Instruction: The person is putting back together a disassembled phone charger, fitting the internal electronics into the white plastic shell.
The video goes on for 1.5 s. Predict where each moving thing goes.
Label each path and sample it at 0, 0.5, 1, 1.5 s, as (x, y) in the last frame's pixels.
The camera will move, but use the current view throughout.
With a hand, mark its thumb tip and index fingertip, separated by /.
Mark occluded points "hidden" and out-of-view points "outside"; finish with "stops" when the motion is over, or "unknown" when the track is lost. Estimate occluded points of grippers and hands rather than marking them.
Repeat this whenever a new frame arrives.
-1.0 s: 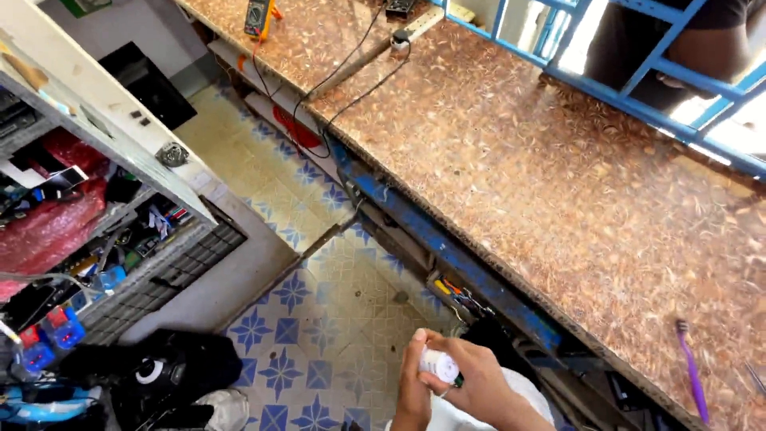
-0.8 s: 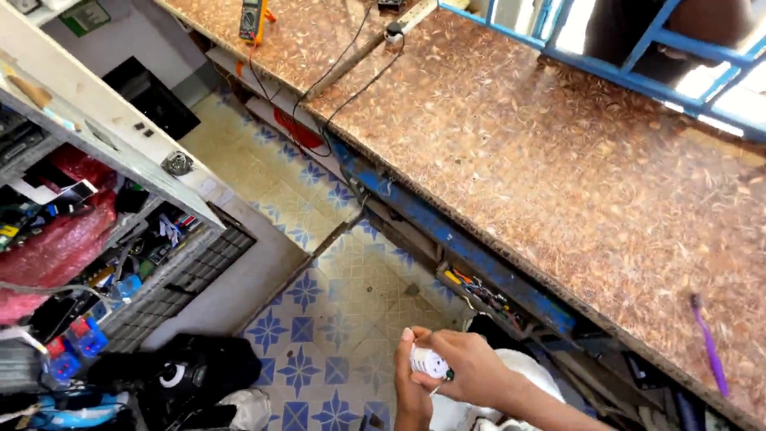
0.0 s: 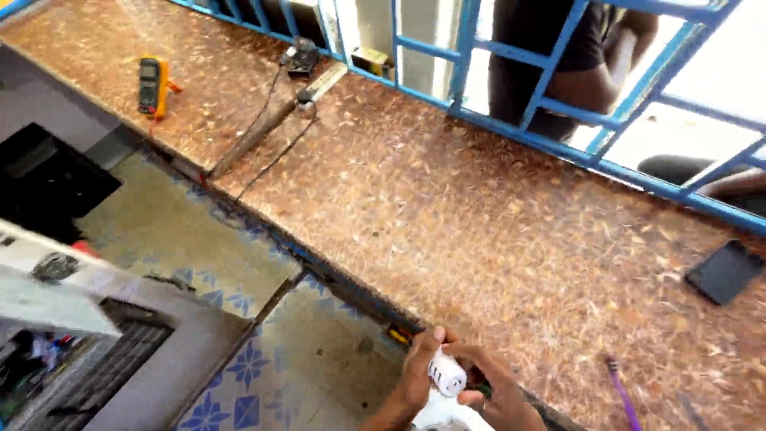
white plastic phone charger: (446, 375) (523, 343) (417, 319) (348, 266)
green-handled screwdriver: (481, 389) (498, 389) (521, 388) (394, 354)
left hand: (442, 329)/(463, 357) (548, 308)/(547, 344) (448, 303)/(438, 339) (362, 247)/(362, 263)
right hand: (463, 389)/(440, 351) (546, 362)/(529, 337) (488, 373)/(458, 369) (409, 325)/(412, 302)

